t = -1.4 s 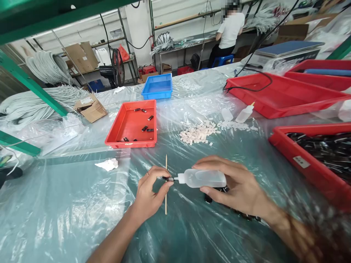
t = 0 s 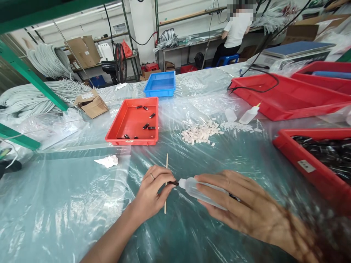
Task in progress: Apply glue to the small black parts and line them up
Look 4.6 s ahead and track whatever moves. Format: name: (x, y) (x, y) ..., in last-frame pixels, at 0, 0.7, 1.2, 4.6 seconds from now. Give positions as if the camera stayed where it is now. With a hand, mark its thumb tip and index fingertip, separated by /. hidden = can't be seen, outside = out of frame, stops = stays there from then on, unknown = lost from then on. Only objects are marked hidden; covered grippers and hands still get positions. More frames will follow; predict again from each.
clear plastic glue bottle: (204, 191) (212, 180) (194, 154) (193, 158)
small black plastic part: (172, 183) (172, 181) (173, 180) (169, 191)
left hand: (173, 182)/(176, 184) (173, 181)/(175, 182) (170, 181)/(176, 182) (171, 193)/(174, 189)
right hand: (209, 201)/(192, 192) (209, 185)/(205, 173) (194, 158)/(194, 150) (217, 137)/(217, 140)

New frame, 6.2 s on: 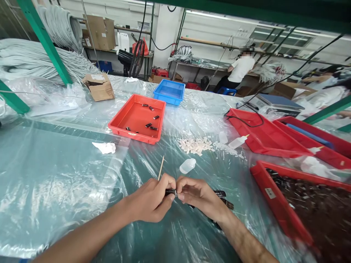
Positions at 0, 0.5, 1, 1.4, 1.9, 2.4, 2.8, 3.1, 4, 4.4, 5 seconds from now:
clear plastic glue bottle: (188, 166) (188, 166) (188, 166) (188, 166) (188, 166) (188, 166) (189, 161) (193, 155) (183, 171) (189, 175) (193, 176)
small black plastic part: (171, 192) (173, 202) (174, 204) (147, 177) (146, 145) hidden hidden hidden hidden hidden hidden
small black plastic part: (187, 183) (187, 183) (187, 183) (187, 183) (187, 183) (187, 183) (187, 179) (173, 179) (160, 166) (161, 168) (163, 170)
tiny white insert piece: (176, 193) (178, 203) hidden hidden hidden hidden hidden hidden hidden hidden hidden
left hand: (172, 194)/(171, 195) (174, 205)/(179, 202) (174, 206)/(178, 204) (156, 175)/(151, 174) (152, 143)/(150, 139) (155, 131)/(154, 135) (186, 187)/(199, 188) (174, 182)/(183, 184) (159, 166)/(166, 162) (160, 169)/(167, 165) (161, 170)/(169, 167)
right hand: (176, 200)/(179, 198) (177, 207)/(179, 206) (177, 213)/(180, 202) (220, 170)/(209, 163) (223, 150)/(220, 148) (206, 151)/(206, 148) (190, 169)/(187, 154) (191, 163)/(186, 153) (185, 178)/(178, 166) (190, 180)/(190, 171) (194, 179)/(191, 170)

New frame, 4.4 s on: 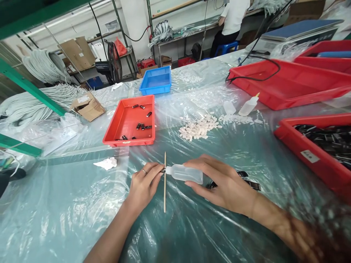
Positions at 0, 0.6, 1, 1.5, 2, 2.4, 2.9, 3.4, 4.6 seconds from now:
clear plastic glue bottle: (185, 174) (188, 174) (188, 177) (194, 162) (188, 169) (187, 177) (188, 181) (190, 182) (196, 148)
small black plastic part: (162, 170) (164, 172) (164, 172) (158, 176) (159, 174) (160, 176) (162, 177) (165, 178) (159, 172)
left hand: (159, 172)/(165, 166) (160, 174)/(167, 169) (160, 174)/(167, 168) (166, 177)/(158, 175) (160, 178)/(163, 175) (159, 179)/(163, 175) (159, 178)/(166, 176) (161, 179)/(169, 177) (163, 175)/(164, 170)
right hand: (188, 179)/(184, 170) (191, 177)/(183, 170) (190, 183)/(180, 177) (196, 161)/(188, 159) (188, 173)/(183, 165) (189, 183)/(181, 170) (192, 191)/(178, 177) (193, 191)/(182, 181) (192, 156)/(193, 144)

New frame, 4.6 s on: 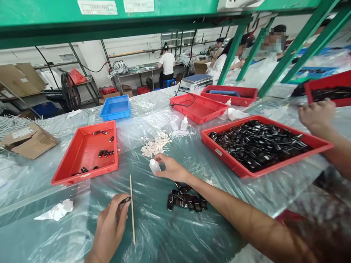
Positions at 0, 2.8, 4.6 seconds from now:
small black plastic part: (125, 201) (124, 219) hidden
left hand: (128, 203)/(130, 198) (133, 213)/(132, 220) unknown
right hand: (154, 175)/(154, 163) (172, 145)/(169, 147) (181, 134)/(182, 134)

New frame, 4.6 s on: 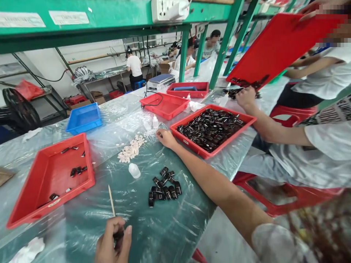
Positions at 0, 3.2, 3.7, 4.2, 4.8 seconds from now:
clear plastic glue bottle: (134, 171) (134, 171) (134, 171) (134, 171) (129, 178)
right hand: (152, 135)/(154, 134) (141, 142)/(142, 142) (141, 149)/(144, 151) unknown

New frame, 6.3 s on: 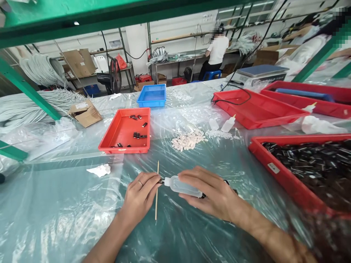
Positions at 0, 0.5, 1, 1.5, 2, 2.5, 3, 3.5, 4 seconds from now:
clear plastic glue bottle: (184, 186) (185, 184) (187, 189) (191, 181) (184, 187) (183, 192) (186, 193) (192, 166) (178, 164)
small black plastic part: (161, 181) (161, 182) (162, 183) (150, 178) (155, 182) (157, 184) (160, 187) (161, 186) (160, 183)
left hand: (156, 183)/(162, 179) (157, 183)/(163, 180) (157, 183)/(162, 180) (145, 179)/(157, 179) (156, 181)/(158, 182) (157, 182)/(160, 185) (159, 184)/(162, 188) (161, 184)/(163, 187) (161, 184)/(161, 184)
right hand: (182, 191)/(177, 181) (186, 190)/(178, 181) (187, 192)/(179, 184) (186, 185)/(184, 174) (181, 190)/(178, 179) (182, 196)/(171, 186) (185, 198)/(174, 188) (188, 171)/(185, 159) (187, 158)/(185, 151)

